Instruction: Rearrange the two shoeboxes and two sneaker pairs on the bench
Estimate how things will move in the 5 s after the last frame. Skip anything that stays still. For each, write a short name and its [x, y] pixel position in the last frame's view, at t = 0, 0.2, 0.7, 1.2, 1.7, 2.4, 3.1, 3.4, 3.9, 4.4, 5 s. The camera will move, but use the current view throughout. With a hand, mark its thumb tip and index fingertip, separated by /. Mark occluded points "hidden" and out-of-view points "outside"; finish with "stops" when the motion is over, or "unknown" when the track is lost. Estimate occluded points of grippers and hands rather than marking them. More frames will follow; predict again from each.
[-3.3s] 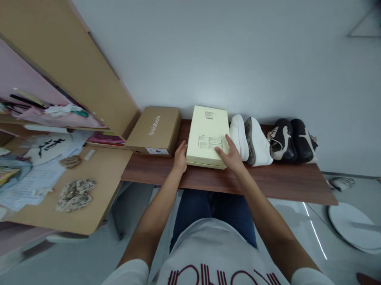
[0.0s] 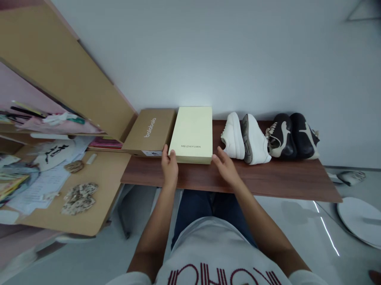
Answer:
white sneaker: [233, 136] [233, 136] [233, 136] [233, 136] [231, 136] [225, 133] stops
black sneaker with cream stripe: [282, 137] [282, 137] [282, 137] [282, 137] [282, 137] [282, 137] [280, 134] [275, 132] [273, 131] [273, 132] [274, 136]
black sneaker with cream stripe: [304, 136] [304, 136] [304, 136] [304, 136] [304, 136] [304, 136] [303, 134] [309, 135] [296, 132] [293, 133] [298, 136]
left hand: [173, 150]/[167, 144] [187, 158]/[174, 146] [229, 154]/[222, 142] [232, 151]/[226, 146] [237, 152]/[238, 146] [230, 150]/[231, 147] [281, 157]/[274, 144] [283, 156]/[279, 149] [283, 152]/[283, 148] [282, 151]/[282, 148] [277, 154]/[281, 144]
right hand: [214, 155]/[217, 146] [244, 152]/[245, 142] [275, 153]/[273, 146] [256, 158]/[258, 153] [255, 155]/[256, 149] [241, 151]/[242, 148] [300, 149]/[304, 148] [297, 150]/[303, 147] [293, 155]/[296, 148] [289, 155]/[290, 147] [304, 149]/[302, 139]

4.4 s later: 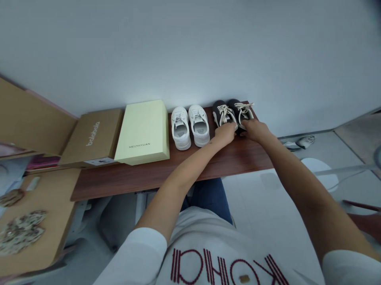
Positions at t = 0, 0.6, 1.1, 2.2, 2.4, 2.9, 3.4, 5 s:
black sneaker with cream stripe: [224, 116] [224, 120] [224, 120] [224, 120] [223, 117] [237, 123] [230, 127] [230, 127]
left hand: [234, 133]/[235, 130] [216, 138]/[219, 128] [174, 204]/[180, 207] [187, 145]/[180, 135] [235, 135]/[232, 126] [244, 142]/[232, 129] [201, 186]/[201, 170] [84, 172]/[77, 169]
right hand: [242, 135]/[242, 128] [237, 129]/[235, 120] [203, 200]/[197, 192] [232, 142]/[236, 140] [241, 126]/[246, 124] unknown

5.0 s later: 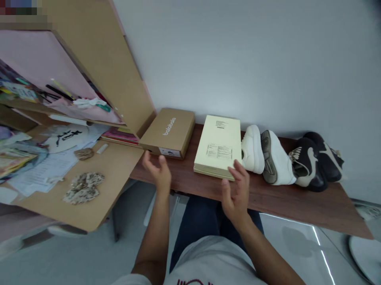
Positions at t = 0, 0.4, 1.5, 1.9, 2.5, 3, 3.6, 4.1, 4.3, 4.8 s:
right hand: [224, 184]/[226, 168] [174, 148]/[181, 142] [172, 157]/[185, 145] [185, 156]/[195, 152] [188, 155]/[194, 152] [189, 147]/[195, 144] [184, 141]/[197, 138] [185, 146]/[195, 139] [186, 146]/[197, 139] [182, 146]/[189, 139]

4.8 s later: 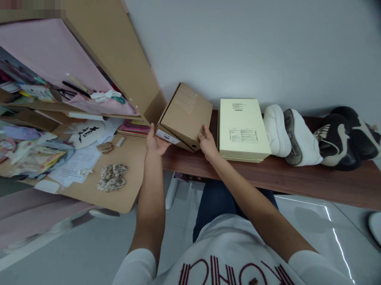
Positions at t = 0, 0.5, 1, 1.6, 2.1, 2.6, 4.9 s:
brown cardboard shoebox: [184, 117] [183, 114] [183, 115] [193, 114] [183, 114] [183, 121] [187, 117]
left hand: [153, 122]/[166, 122] [160, 117]/[167, 114] [159, 119]/[172, 116] [175, 132]/[178, 134] [157, 121]/[156, 120] [161, 126]/[159, 124] [219, 145]/[216, 142]
right hand: [199, 133]/[203, 125] [190, 124]/[193, 121] [188, 121]/[196, 117] [205, 121]/[209, 110] [199, 127]/[202, 125] unknown

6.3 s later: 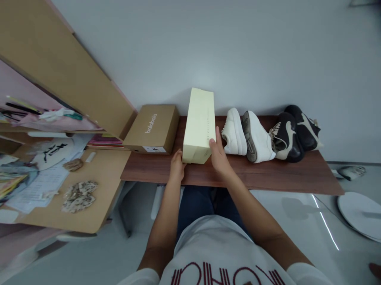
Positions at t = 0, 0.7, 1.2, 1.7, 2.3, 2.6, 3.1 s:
pale yellow shoebox: [199, 126] [196, 131] stops
white sneaker: [257, 139] [257, 139] [257, 139] [257, 139] [257, 139] [258, 138] [265, 139]
right hand: [213, 140]/[218, 126] [221, 151]/[217, 143] [210, 157]/[210, 145] [218, 162]/[217, 152] [271, 162]/[273, 154] [260, 159]/[264, 150] [264, 157]/[267, 155]

